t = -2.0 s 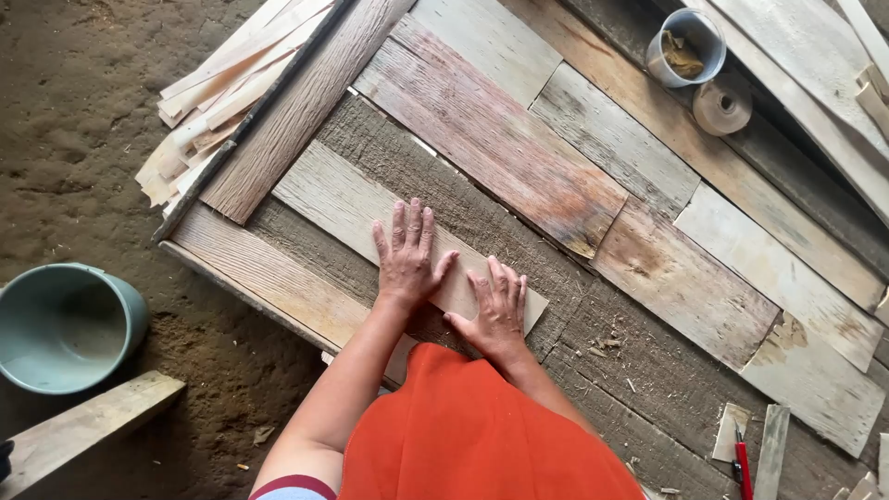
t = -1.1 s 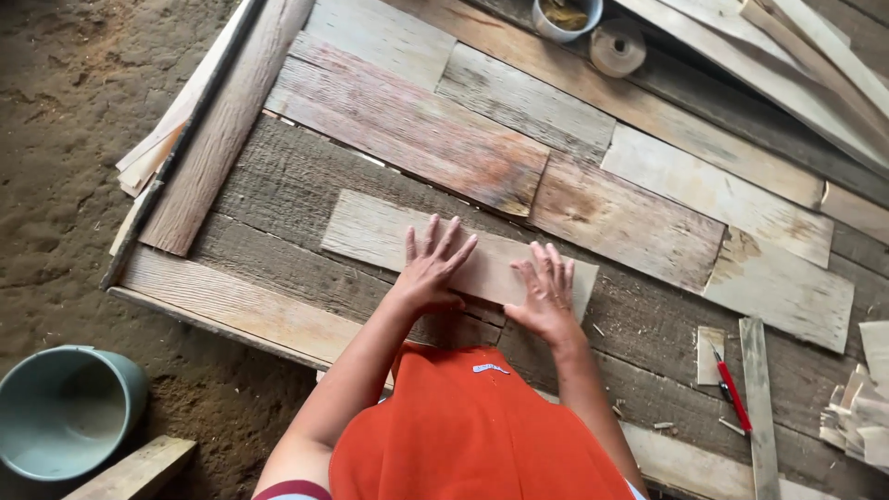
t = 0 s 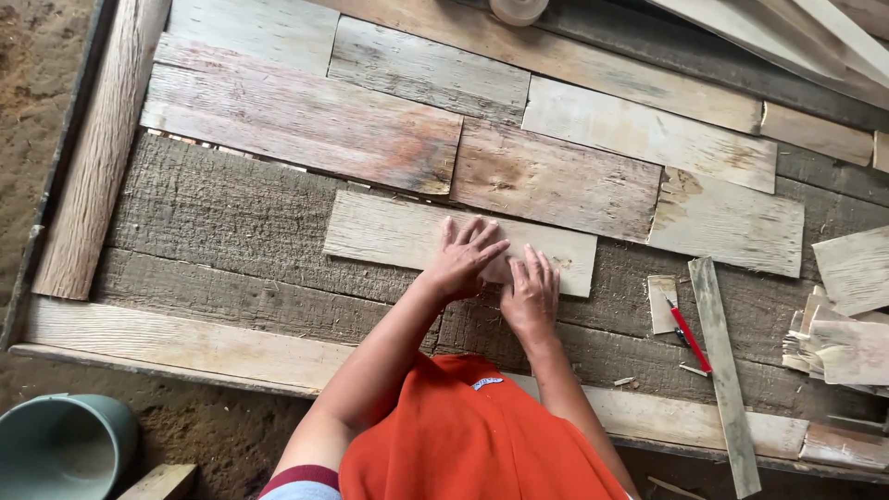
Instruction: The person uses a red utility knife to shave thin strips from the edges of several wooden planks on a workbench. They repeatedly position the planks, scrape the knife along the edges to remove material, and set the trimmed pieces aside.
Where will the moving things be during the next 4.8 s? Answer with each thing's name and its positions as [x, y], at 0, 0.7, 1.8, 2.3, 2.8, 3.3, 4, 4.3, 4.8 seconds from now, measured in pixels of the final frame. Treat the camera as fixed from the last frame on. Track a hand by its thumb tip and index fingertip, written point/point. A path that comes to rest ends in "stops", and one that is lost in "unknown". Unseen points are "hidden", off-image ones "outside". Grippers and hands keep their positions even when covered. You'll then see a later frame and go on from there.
long pale veneer plank: [461, 244] [439, 240] [379, 211] stops
red utility knife: [689, 337] [689, 337] [673, 305] [730, 355] [803, 367] [868, 400] outside outside outside
narrow grey wooden strip: [724, 375] [724, 375] [724, 375] [729, 372] [758, 369] [747, 352] [734, 343] stops
small rectangular veneer scrap: [663, 303] [663, 303] [649, 293] [698, 337] [751, 340] [807, 368] [815, 388] [818, 397] [818, 397]
stack of pinkish veneer sheets: [840, 344] [840, 344] [840, 344] [840, 344] [840, 344] [840, 344] [840, 344] [830, 331] [857, 328]
left hand: [475, 282]/[507, 244] [483, 286]/[512, 253] [624, 365]/[646, 331] [674, 371]/[670, 369] [750, 374]/[736, 371] [819, 396]/[804, 393] outside outside outside
right hand: [511, 286]/[509, 264] [512, 296]/[517, 272] [650, 318]/[679, 308] [718, 361]/[727, 362] [789, 372]/[792, 359] [862, 410]/[859, 394] outside outside outside

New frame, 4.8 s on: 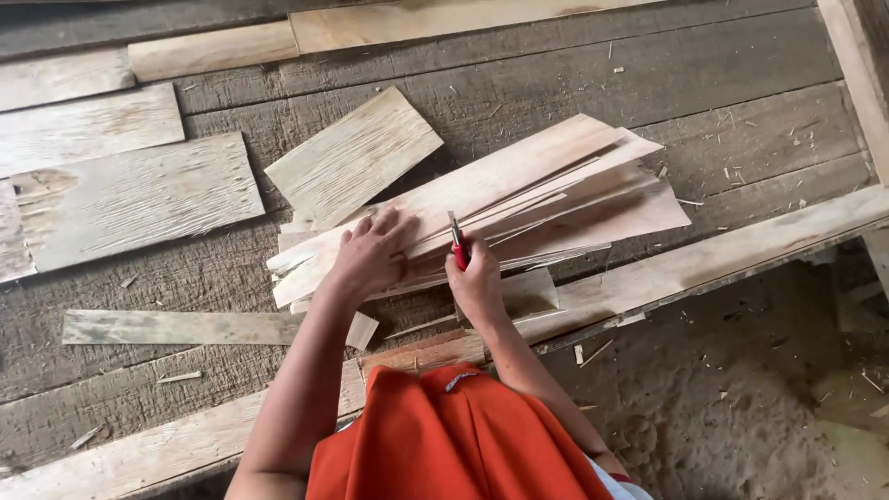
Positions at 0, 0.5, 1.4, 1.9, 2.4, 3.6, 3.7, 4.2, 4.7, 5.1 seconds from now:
red utility knife: [460, 251] [483, 244] [490, 240] [493, 244] [503, 247] [435, 256] [411, 258] [148, 353] [174, 332] [237, 306]
narrow grey wooden strip: [192, 328] [192, 328] [192, 328] [192, 328] [192, 328] [192, 328] [192, 328] [192, 328] [221, 336] [231, 319]
stack of pinkish veneer sheets: [475, 211] [472, 208] [474, 206] [471, 205] [471, 210] [501, 211] stops
mottled brown veneer piece: hidden hidden [484, 221] [463, 212] [463, 243] [354, 201] [332, 205] [56, 319] [57, 350] [19, 373]
left hand: [413, 268]/[416, 220] [407, 253]/[404, 213] [385, 250]/[388, 207] [390, 235]/[388, 203] [405, 252]/[402, 209] [339, 242]/[340, 227] [317, 249]/[315, 230] [95, 323]/[95, 311] [23, 339]/[35, 319] outside/[19, 334]
right hand: [450, 261]/[456, 251] [472, 224]/[485, 233] [474, 204]/[487, 216] [480, 228]/[494, 222] [494, 237]/[506, 230] [405, 258]/[412, 232] [385, 264]/[390, 241] [114, 357]/[107, 339] [170, 340]/[167, 320] [237, 329]/[242, 311]

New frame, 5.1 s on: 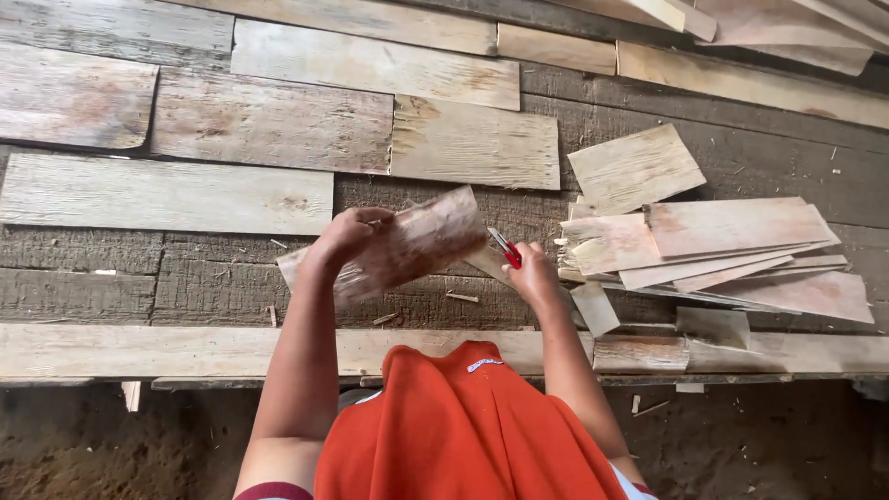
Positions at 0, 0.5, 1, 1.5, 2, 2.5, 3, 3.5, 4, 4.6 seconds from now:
red utility knife: [511, 256] [567, 211] [495, 265] [471, 296] [467, 295] [467, 293] [467, 293] [504, 256] [471, 224] hidden
narrow grey wooden strip: [493, 264] [529, 165] [469, 256] [465, 269] [462, 264] [462, 265] [460, 265] [465, 272] [462, 266] [458, 261]
left hand: [379, 228]/[395, 220] [391, 229]/[406, 221] [420, 263]/[412, 217] [451, 253]/[449, 221] [457, 260]/[448, 217] [456, 264]/[447, 220] [449, 272]/[447, 218] [460, 274]/[448, 219] stops
right hand: [505, 274]/[513, 261] [549, 197]/[560, 191] [482, 273]/[493, 266] [458, 305]/[480, 288] [455, 308]/[479, 281] [452, 310]/[476, 286] [452, 310]/[477, 287] [495, 254]/[497, 260] [469, 233]/[472, 224] [468, 248]/[473, 238]

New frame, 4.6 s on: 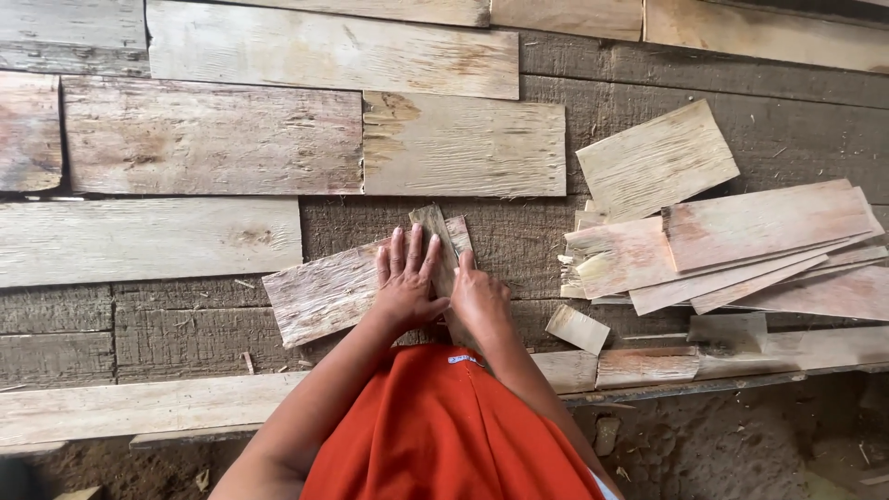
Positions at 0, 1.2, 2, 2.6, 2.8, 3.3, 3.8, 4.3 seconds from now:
red utility knife: hidden [458, 245] [453, 257] [460, 266] [463, 269] [469, 277] [452, 238] [450, 246]
right hand: [457, 277]/[463, 261] [456, 263]/[462, 249] [452, 275]/[458, 263] [464, 304]/[471, 291] [467, 310]/[471, 299] [468, 293]/[472, 286] [446, 255]/[452, 246] [453, 266]/[458, 249]

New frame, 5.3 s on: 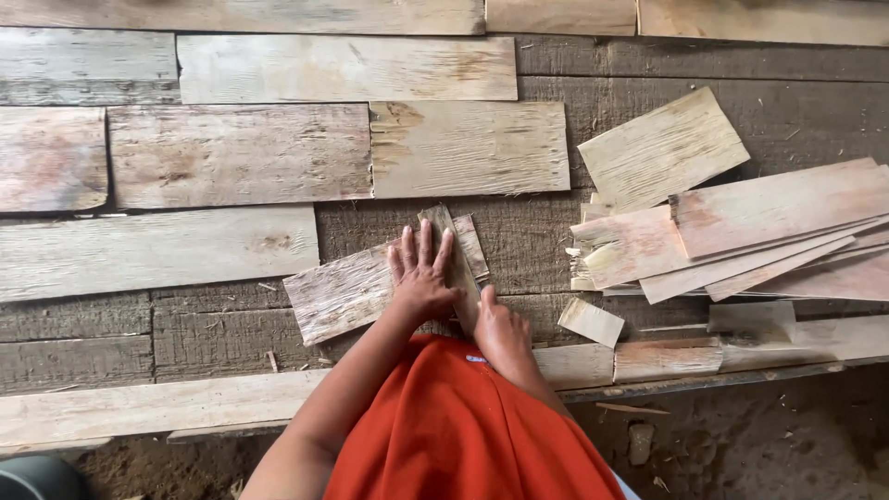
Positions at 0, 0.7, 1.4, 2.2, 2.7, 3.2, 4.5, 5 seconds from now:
red utility knife: hidden [456, 235] [465, 258] [457, 233] [460, 249] hidden [454, 235] [486, 256]
right hand: [481, 307]/[487, 295] [457, 251]/[461, 245] [469, 277]/[475, 262] [459, 250]/[464, 245] [465, 266]/[469, 252] [480, 304]/[488, 291] [462, 254]/[464, 237] [475, 287]/[477, 265]

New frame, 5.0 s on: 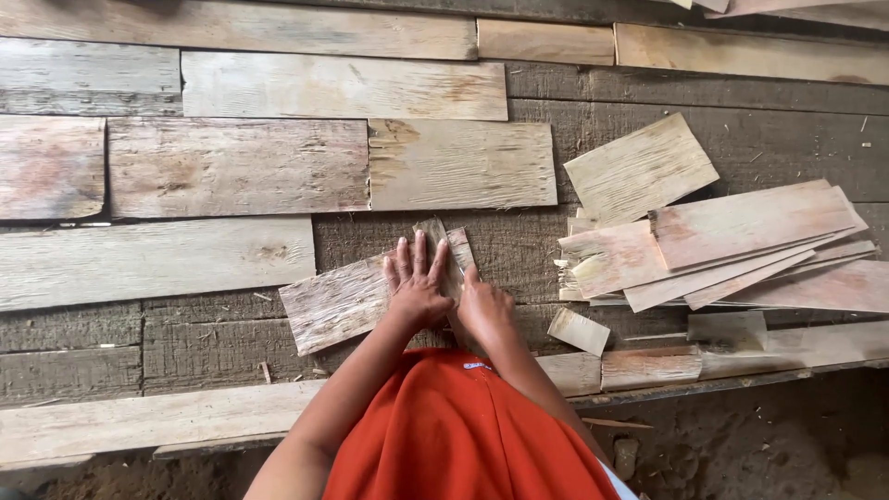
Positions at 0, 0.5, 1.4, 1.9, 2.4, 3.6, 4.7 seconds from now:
red utility knife: [480, 265] [511, 285] [516, 293] [516, 293] [516, 293] hidden [458, 257]
right hand: [468, 295]/[469, 275] [509, 291]/[513, 287] [452, 245]/[464, 233] [470, 266]/[465, 265] [464, 259]/[473, 248] [492, 264]/[492, 250] [459, 273]/[453, 256]

